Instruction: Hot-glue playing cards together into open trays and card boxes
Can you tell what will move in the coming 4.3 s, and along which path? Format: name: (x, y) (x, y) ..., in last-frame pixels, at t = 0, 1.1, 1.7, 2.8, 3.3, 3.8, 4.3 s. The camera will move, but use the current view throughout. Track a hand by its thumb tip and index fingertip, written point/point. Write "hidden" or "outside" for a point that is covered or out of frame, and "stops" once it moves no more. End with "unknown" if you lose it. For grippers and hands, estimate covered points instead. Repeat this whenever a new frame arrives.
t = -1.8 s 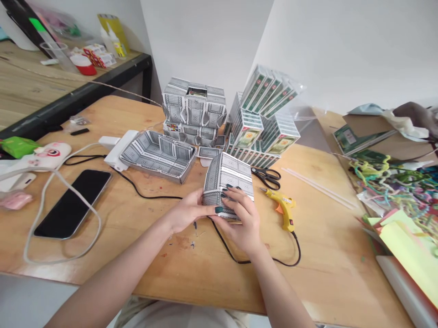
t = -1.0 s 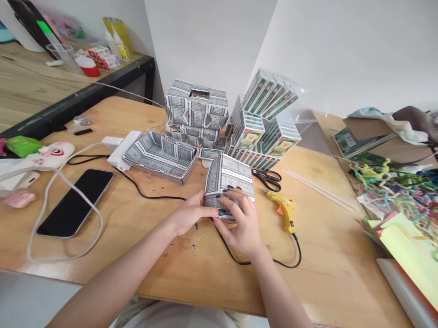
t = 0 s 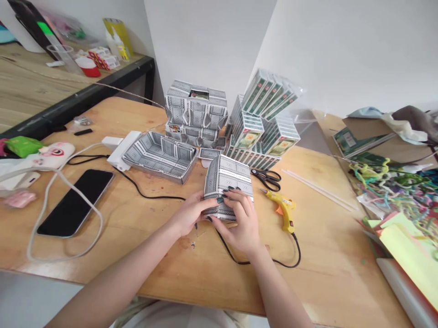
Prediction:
right hand: (214, 218)/(222, 203) (214, 220)/(220, 201) (218, 218)/(220, 197) (217, 218)/(219, 194) (216, 214)/(221, 194) (217, 212)/(221, 195) (218, 210)/(221, 196)

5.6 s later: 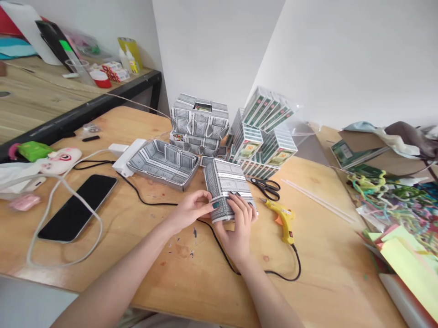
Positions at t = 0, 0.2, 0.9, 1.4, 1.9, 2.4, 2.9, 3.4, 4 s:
open tray made of playing cards: (227, 188) (227, 189) (222, 189) (223, 193) (215, 192) (212, 197) (217, 200) (212, 203) (211, 204)
left hand: (219, 207)/(213, 202) (221, 210)/(208, 204) (211, 196)/(201, 196) (211, 197)/(201, 186) (225, 191)/(231, 177) (228, 215)/(237, 202) (222, 196)/(231, 191) (208, 167)/(212, 164) (207, 158)/(206, 161)
right hand: (222, 217)/(226, 203) (219, 220)/(221, 203) (221, 228)/(223, 209) (241, 211)/(239, 200) (236, 220)/(230, 209) (236, 210)/(233, 206) stops

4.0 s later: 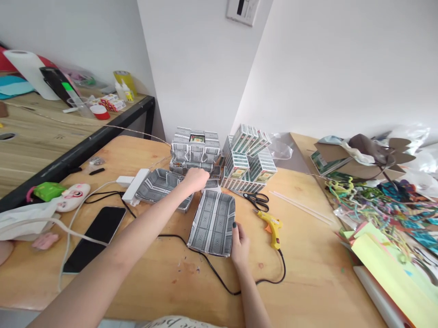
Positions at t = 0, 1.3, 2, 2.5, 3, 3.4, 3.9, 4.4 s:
open tray made of playing cards: (212, 223) (214, 213) (209, 211) (213, 214) (217, 208) (219, 204) stops
single playing card: (211, 183) (259, 231) (240, 221) (253, 226) (260, 227) (245, 235) stops
left hand: (205, 182)/(204, 184) (216, 244)/(214, 249) (215, 239)/(216, 236) (228, 242)/(234, 230) unknown
right hand: (235, 227)/(229, 224) (262, 232)/(261, 245) (247, 224)/(241, 218) (255, 228)/(252, 226) (258, 230)/(260, 227) (249, 231)/(252, 223) stops

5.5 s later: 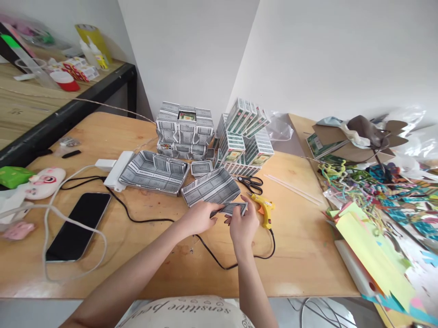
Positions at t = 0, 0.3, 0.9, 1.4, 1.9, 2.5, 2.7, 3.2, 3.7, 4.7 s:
single playing card: (233, 209) (232, 207) (233, 210) (232, 209) (231, 209) (225, 209) (223, 208) (215, 200) (216, 200) (215, 211)
left hand: (215, 218)/(227, 207) (216, 216)/(227, 208) (220, 214)/(225, 212) (220, 214)/(224, 215) (220, 214)/(224, 214) (211, 209)/(220, 209) (211, 207)/(216, 208) (207, 204)/(209, 204) (205, 203)/(206, 206) (204, 206)/(210, 209)
right hand: (238, 207)/(241, 197) (236, 206)/(239, 196) (232, 208)/(245, 196) (229, 207)/(240, 195) (229, 207)/(238, 197) (228, 211)/(225, 209) (226, 209)/(221, 211) (222, 202)/(220, 207) (222, 203)/(219, 206) (227, 207)/(220, 208)

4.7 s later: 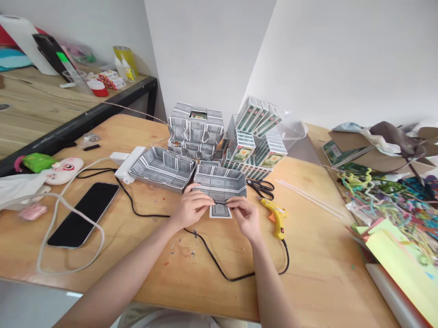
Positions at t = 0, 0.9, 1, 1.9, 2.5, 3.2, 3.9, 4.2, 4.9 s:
open tray made of playing cards: (220, 183) (220, 183) (220, 183) (220, 182) (220, 182) (222, 176) (210, 203) stops
single playing card: (220, 210) (216, 218) (216, 217) (216, 211) (215, 211) (230, 209) (234, 204) (233, 201) (236, 198)
left hand: (209, 203)/(215, 207) (213, 205)/(217, 201) (214, 205)/(218, 203) (214, 200)/(217, 205) (212, 202)/(217, 201) (216, 206)/(199, 175) (203, 196)/(202, 178) (203, 196)/(204, 184) (204, 196)/(204, 184)
right hand: (233, 207)/(226, 207) (222, 205)/(218, 204) (222, 205)/(219, 204) (224, 202)/(218, 207) (223, 203)/(219, 202) (237, 203)/(239, 207) (234, 206)/(232, 204) (232, 206)/(227, 191) (235, 204)/(235, 187)

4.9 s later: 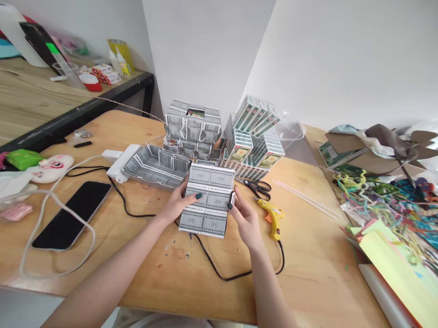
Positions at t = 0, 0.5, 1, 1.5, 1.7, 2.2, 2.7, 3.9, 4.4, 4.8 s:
right hand: (231, 205)/(232, 188) (232, 204)/(235, 188) (232, 205)/(237, 194) (233, 205)/(237, 194) (234, 204)/(237, 195) (235, 207)/(236, 196) (232, 205)/(230, 192) (235, 208)/(229, 204) stops

